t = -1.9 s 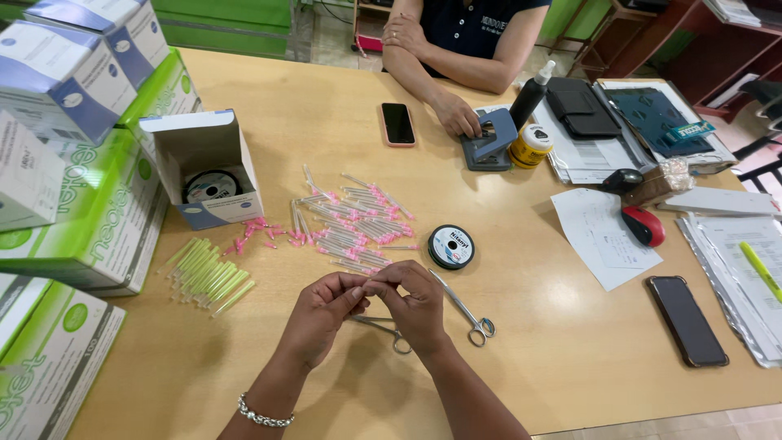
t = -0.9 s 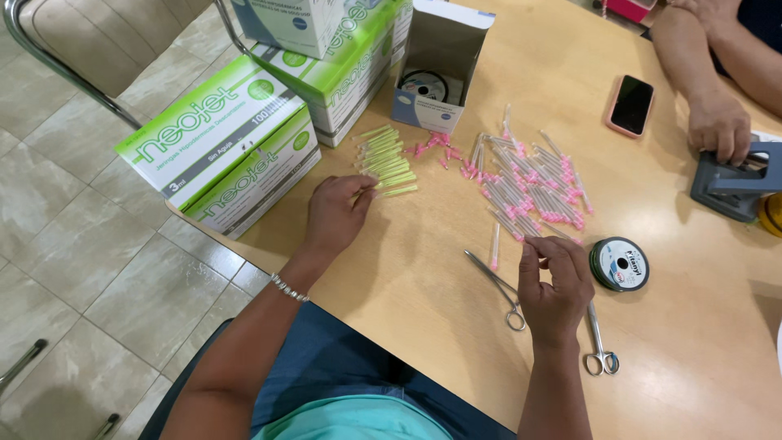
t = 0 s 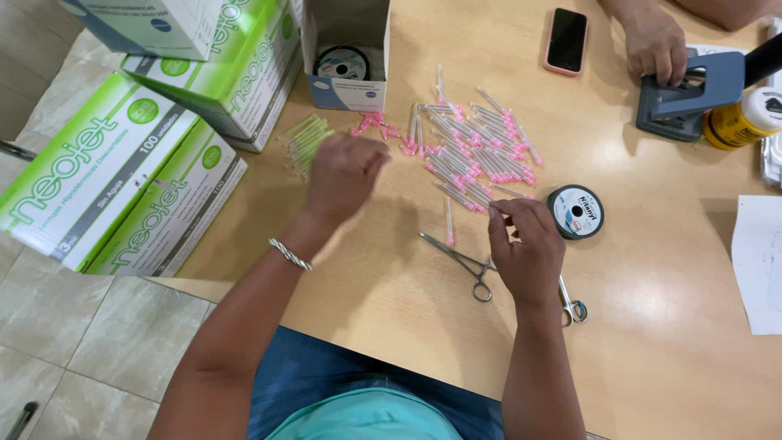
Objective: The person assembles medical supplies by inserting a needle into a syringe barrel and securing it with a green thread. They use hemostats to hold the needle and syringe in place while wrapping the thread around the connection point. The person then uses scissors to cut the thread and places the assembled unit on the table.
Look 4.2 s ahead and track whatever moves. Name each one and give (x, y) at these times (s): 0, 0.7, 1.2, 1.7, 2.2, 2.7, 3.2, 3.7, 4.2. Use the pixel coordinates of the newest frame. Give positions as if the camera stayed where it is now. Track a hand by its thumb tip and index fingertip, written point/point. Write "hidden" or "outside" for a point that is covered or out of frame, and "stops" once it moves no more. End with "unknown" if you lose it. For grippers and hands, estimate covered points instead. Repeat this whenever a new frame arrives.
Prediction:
needle with pink hub: (448, 225) hidden hidden hidden (432, 202) (422, 198) stops
black spool of green thread: (574, 211) (574, 211) (574, 211) (574, 211) (574, 211) (591, 194) (603, 251) (636, 295) (674, 303)
left hand: (391, 160)/(388, 158) (450, 251)/(454, 244) (424, 272)/(438, 276) (426, 268)/(438, 269) (421, 206)/(426, 195) (427, 204)/(427, 179) (513, 266)/(529, 201) (555, 312)/(567, 215) (442, 198)/(440, 196)
right hand: (495, 208)/(494, 204) (455, 238)/(463, 245) (425, 251)/(455, 278) (430, 249)/(459, 272) (516, 208)/(538, 196) (554, 208)/(635, 180) (556, 298)/(672, 221) (648, 374)/(691, 244) (676, 369)/(745, 285)

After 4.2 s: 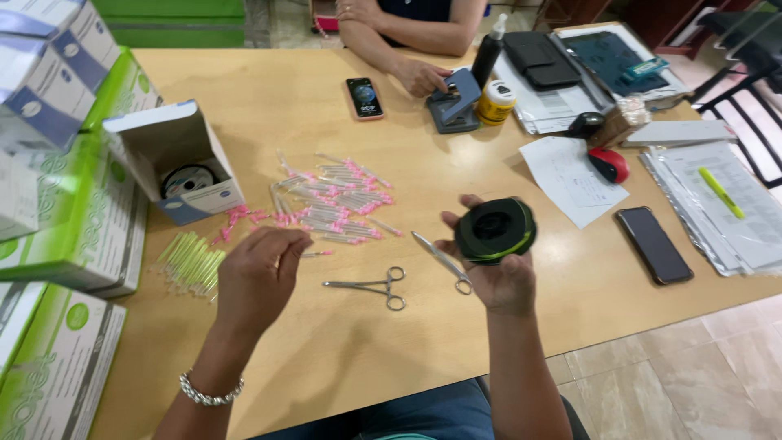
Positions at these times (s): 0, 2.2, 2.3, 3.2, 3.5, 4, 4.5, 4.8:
black spool of green thread: (495, 231) (533, 282) (517, 289) (458, 230) (439, 215) stops
steel scissors: (445, 263) (445, 263) (445, 263) (445, 263) (445, 263) (435, 249) (435, 259) (439, 262)
length of thin green thread: hidden hidden hidden (395, 234) (371, 269) (358, 285) stops
right hand: (510, 269)/(512, 197) (515, 239)/(502, 246) (497, 247)/(485, 252) (424, 212)/(432, 212) (404, 194)/(419, 196) (454, 283)/(460, 270) (462, 294)/(463, 275) (462, 293)/(464, 282)

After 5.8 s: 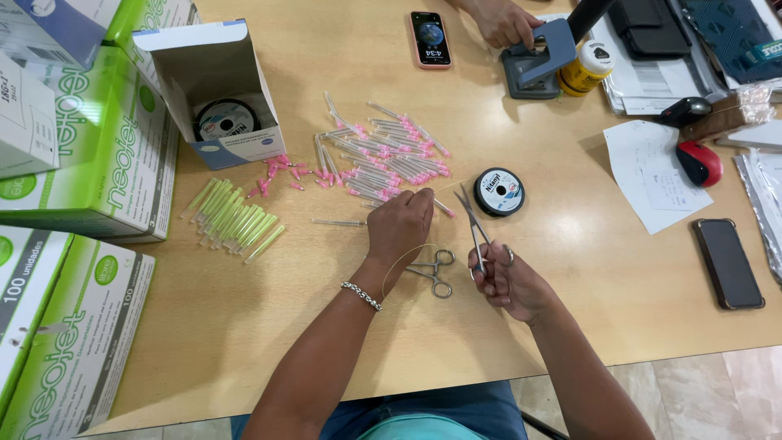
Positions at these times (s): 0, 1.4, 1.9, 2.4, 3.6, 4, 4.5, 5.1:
needle with pink hub: (345, 222) (345, 222) hidden hidden (322, 177) (338, 190) (346, 195) (348, 196)
steel scissors: (477, 232) hidden (493, 245) stops
length of thin green thread: (401, 258) (452, 238) (508, 218) (610, 247) (445, 250) (393, 214) (388, 221) (384, 220)
left hand: (434, 202)/(428, 197) (442, 239)/(430, 197) (368, 229)/(368, 227) (360, 200)/(366, 197) (325, 182)/(314, 167) (341, 192)/(333, 181) (346, 195)/(338, 185) (349, 195)/(340, 186)
right hand: (485, 245)/(470, 263) (456, 229)/(451, 224) (519, 179)/(512, 173) (614, 195)/(616, 189) (428, 202)/(430, 196) (398, 215)/(399, 209) (399, 219)/(395, 219) (394, 219)/(390, 220)

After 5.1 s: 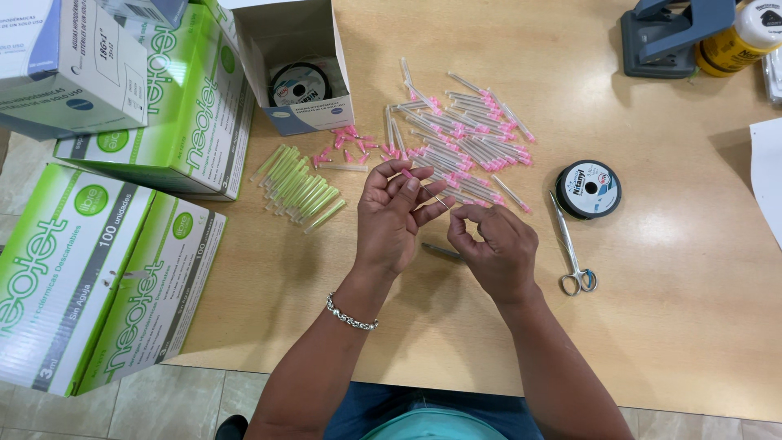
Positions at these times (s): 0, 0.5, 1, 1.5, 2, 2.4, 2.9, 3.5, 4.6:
needle with pink hub: (413, 180) (400, 172) (395, 168) (427, 188) (427, 190) (435, 198) (447, 208) (462, 231) (469, 245)
length of thin green thread: (448, 211) (439, 217) (441, 214) (445, 219) (443, 222) (468, 209) (460, 246) (549, 188) (517, 197)
left hand: (414, 179)/(406, 167) (400, 172)/(390, 157) (397, 171)/(383, 154) (421, 183)/(417, 172) (421, 184)/(420, 174) (476, 228)/(478, 217) (447, 202)/(447, 188) (464, 222)/(468, 207) (475, 235)/(482, 222)
right hand: (459, 212)/(456, 212) (451, 214)/(469, 203) (450, 215)/(470, 204) (445, 227)/(464, 202) (444, 225)/(444, 224) (474, 211)/(475, 202) (705, 183)/(717, 190) (640, 167)/(638, 166) (490, 197)/(492, 202)

